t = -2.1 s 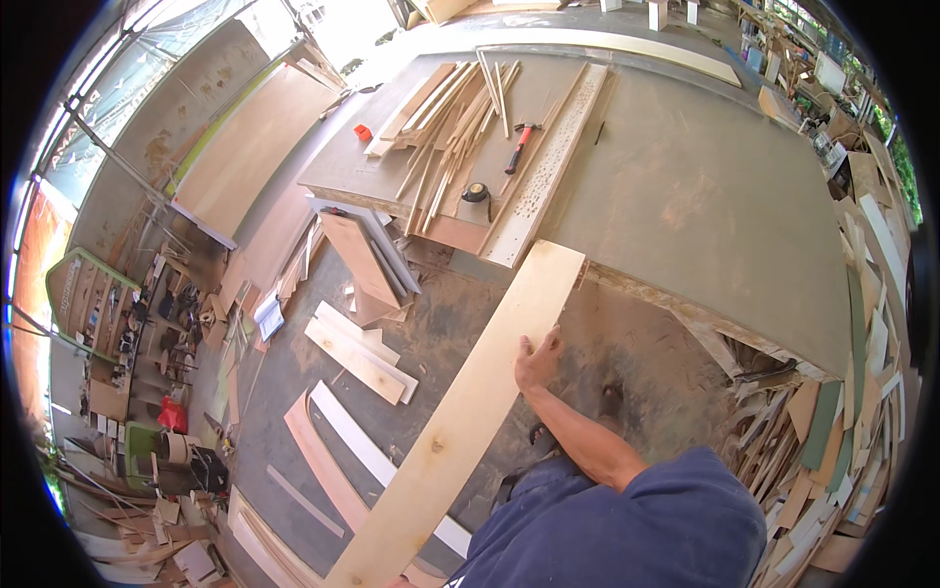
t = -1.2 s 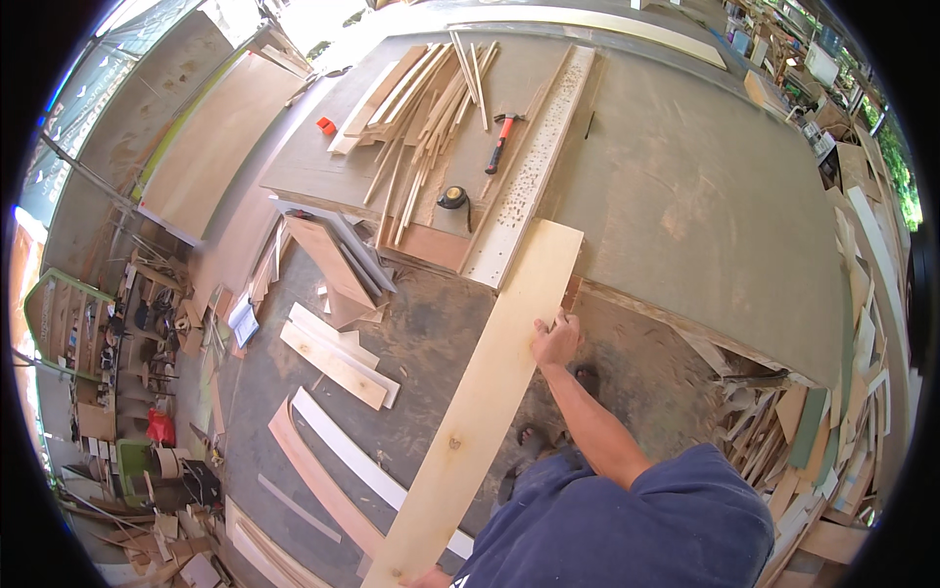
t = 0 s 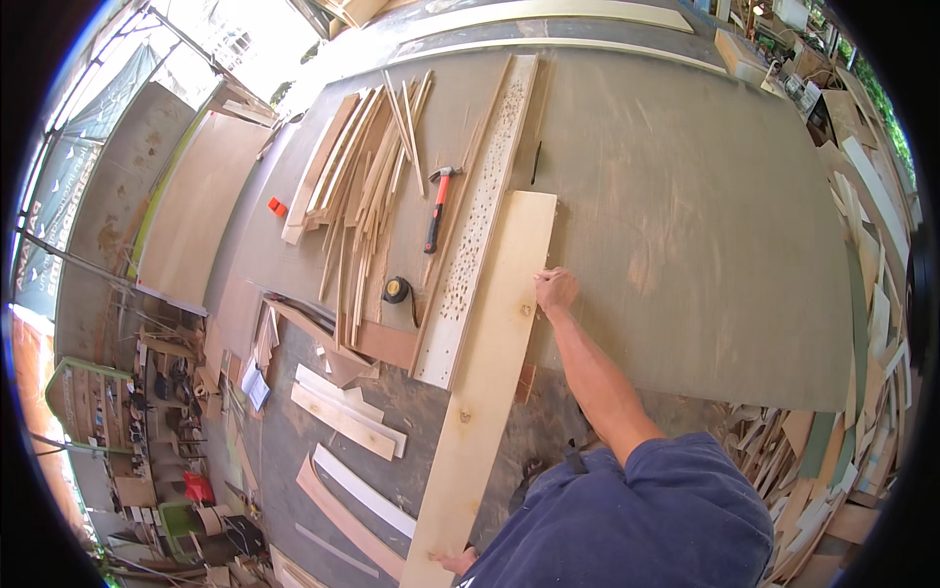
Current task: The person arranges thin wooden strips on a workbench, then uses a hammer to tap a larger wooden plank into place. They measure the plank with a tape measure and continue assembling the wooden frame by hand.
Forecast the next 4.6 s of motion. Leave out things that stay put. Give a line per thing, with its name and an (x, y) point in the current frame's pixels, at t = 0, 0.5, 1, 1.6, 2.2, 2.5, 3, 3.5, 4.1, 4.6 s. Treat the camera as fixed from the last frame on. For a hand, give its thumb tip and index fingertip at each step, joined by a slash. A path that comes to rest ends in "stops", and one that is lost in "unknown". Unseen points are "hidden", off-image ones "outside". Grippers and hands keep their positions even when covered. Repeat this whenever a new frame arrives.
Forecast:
long pale wooden plank: (479, 385) (485, 357) (493, 334) (498, 321) (503, 313) (506, 299) (506, 326) (508, 336) (516, 318) (519, 281)
left hand: (440, 542)/(436, 536) (450, 523)/(443, 518) (459, 506)/(450, 501) (452, 486)/(456, 474) (463, 478)/(478, 474) (468, 456)/(481, 447) (484, 446)/(494, 435) unknown
right hand: (536, 277)/(544, 278) (541, 255)/(545, 253) (547, 234)/(550, 232) (558, 195)/(563, 194) (548, 245)/(551, 245) (554, 214)/(559, 219) (555, 190)/(558, 193) (552, 261)/(555, 264) (561, 238)/(562, 237) (564, 182)/(567, 182)

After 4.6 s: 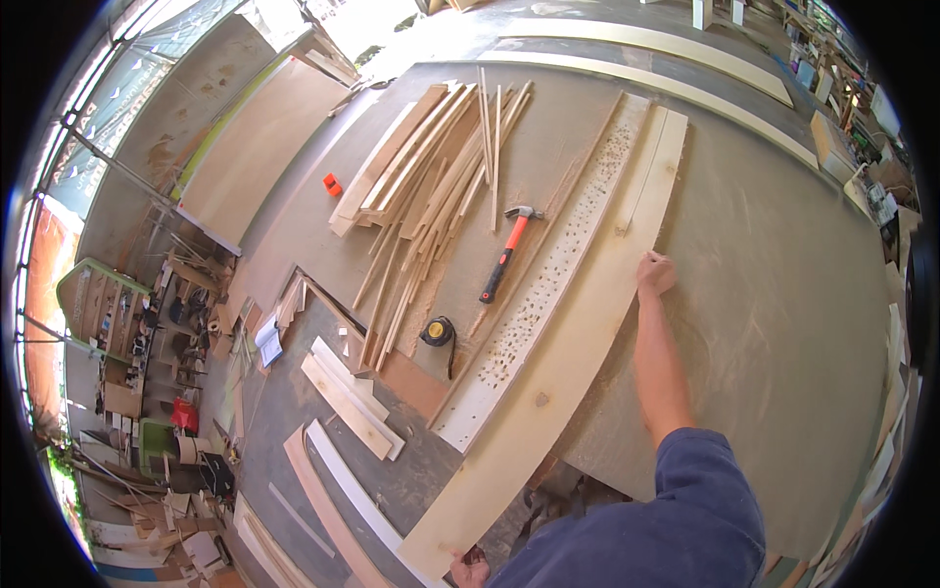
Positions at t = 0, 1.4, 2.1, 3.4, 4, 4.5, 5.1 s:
long pale wooden plank: (570, 345) (581, 342) (619, 284) (624, 252) (640, 223) (648, 195) (640, 204)
right hand: (648, 255)/(651, 256) (622, 333)/(623, 329) (662, 256)/(663, 258) (627, 312)/(629, 314) (648, 269)/(647, 272) (662, 235)/(658, 238) (600, 340)/(614, 319)

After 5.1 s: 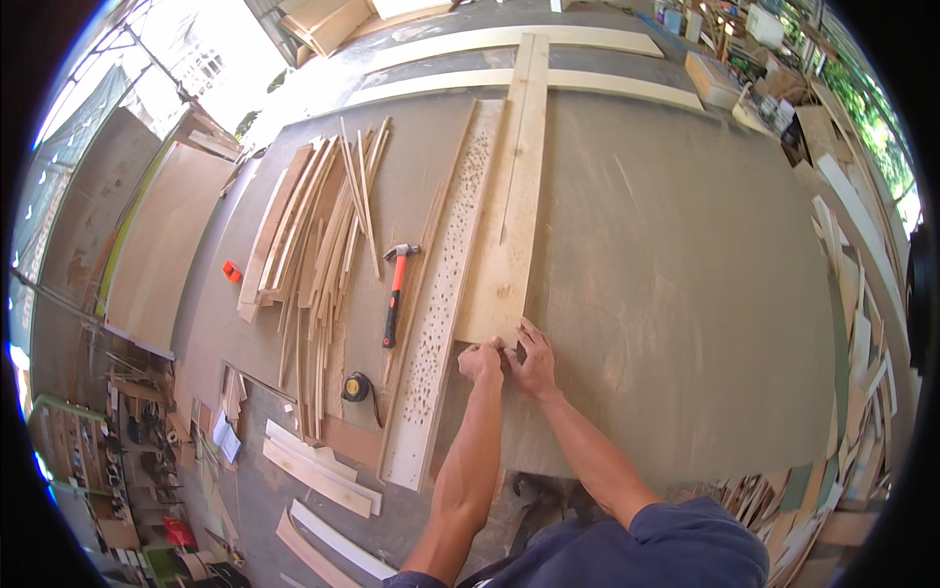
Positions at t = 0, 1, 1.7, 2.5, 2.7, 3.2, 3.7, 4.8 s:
long pale wooden plank: (511, 209) (523, 192) (529, 165) (537, 143) (552, 139) (568, 129) (578, 107) (679, 322)
narrow pale wooden strip: hidden hidden hidden (511, 143) (516, 133) (521, 104) (487, 105) (344, 286)
left hand: (494, 343)/(489, 346) (464, 320)/(470, 292) (469, 283)/(476, 259) (476, 248)/(484, 225) (480, 229)/(488, 208) (511, 177)/(494, 156) (468, 190)/(443, 188) (425, 522)/(407, 513)
right hand: (509, 349)/(517, 325) (525, 322)/(522, 305) (529, 286)/(526, 271) (535, 251)/(533, 236) (549, 242)/(549, 225) (555, 219)/(569, 203) (580, 193)/(616, 167) (681, 502)/(703, 485)

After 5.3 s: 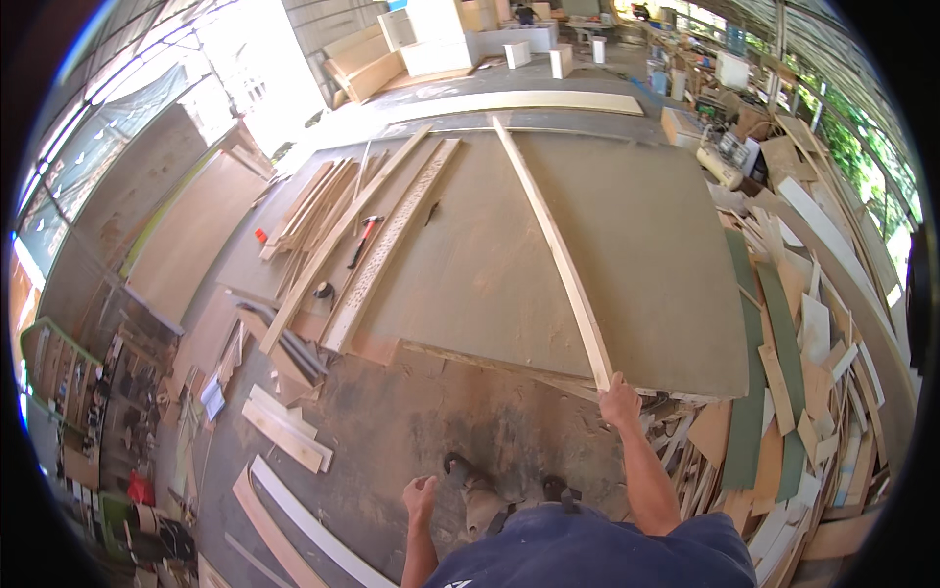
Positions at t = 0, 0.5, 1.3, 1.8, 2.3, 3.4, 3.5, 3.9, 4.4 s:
long pale wooden plank: (558, 247) (488, 328) (396, 498) (334, 491) (360, 451) (364, 378) (366, 371) (373, 363) (366, 378)
left hand: (431, 477)/(427, 478) (459, 517)/(446, 511) outside (303, 587)/(305, 581) (295, 574)/(298, 571) (308, 527)/(313, 524) (310, 521)/(316, 519) (316, 515)/(322, 513) (318, 509)/(322, 508)
right hand: (600, 393)/(615, 384) (469, 499)/(468, 508) (433, 391)/(431, 389) (344, 469)/(342, 473) (379, 382)/(389, 376) (400, 303)/(404, 298) (402, 297)/(406, 293) (408, 283)/(413, 281) (417, 278)/(423, 275)

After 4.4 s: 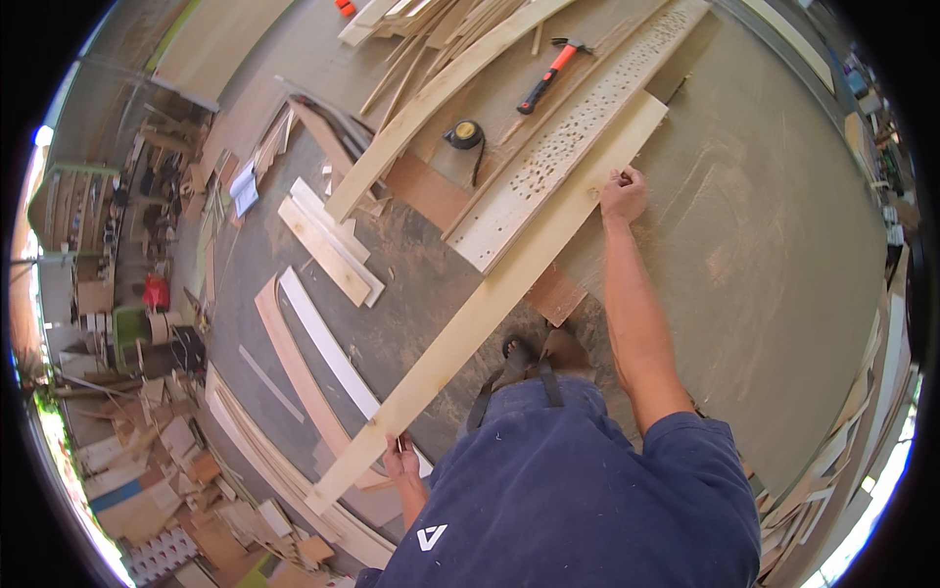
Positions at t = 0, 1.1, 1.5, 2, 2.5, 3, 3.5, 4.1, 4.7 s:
long pale wooden plank: (496, 297) (402, 407) (299, 491) (238, 482) (533, 379) (479, 342) (480, 321) (495, 290) (513, 270)
left hand: (385, 435)/(387, 428) (301, 509)/(286, 504) outside (406, 533)/(356, 541) (422, 523)/(402, 515) (383, 524)/(360, 508) (375, 483)/(350, 465) (374, 462)/(352, 441) (386, 459)/(358, 445)
right hand: (616, 173)/(624, 172) (500, 341)/(484, 291) (293, 558)/(297, 540) outside/(368, 580) (536, 405)/(506, 401) (459, 416)/(466, 431) (558, 236)/(574, 230) (583, 202)/(588, 202) (594, 192)/(595, 197)

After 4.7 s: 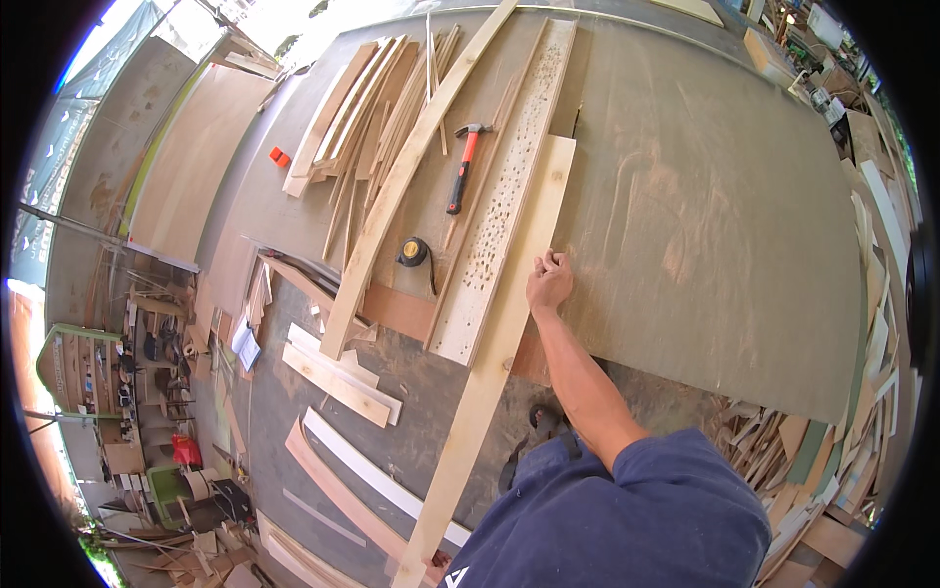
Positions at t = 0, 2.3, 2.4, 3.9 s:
long pale wooden plank: (496, 353) (512, 288) (514, 289) (527, 263)
left hand: (444, 550)/(414, 545) (451, 487)/(448, 479) (452, 488)/(449, 480) (454, 497)/(451, 490)

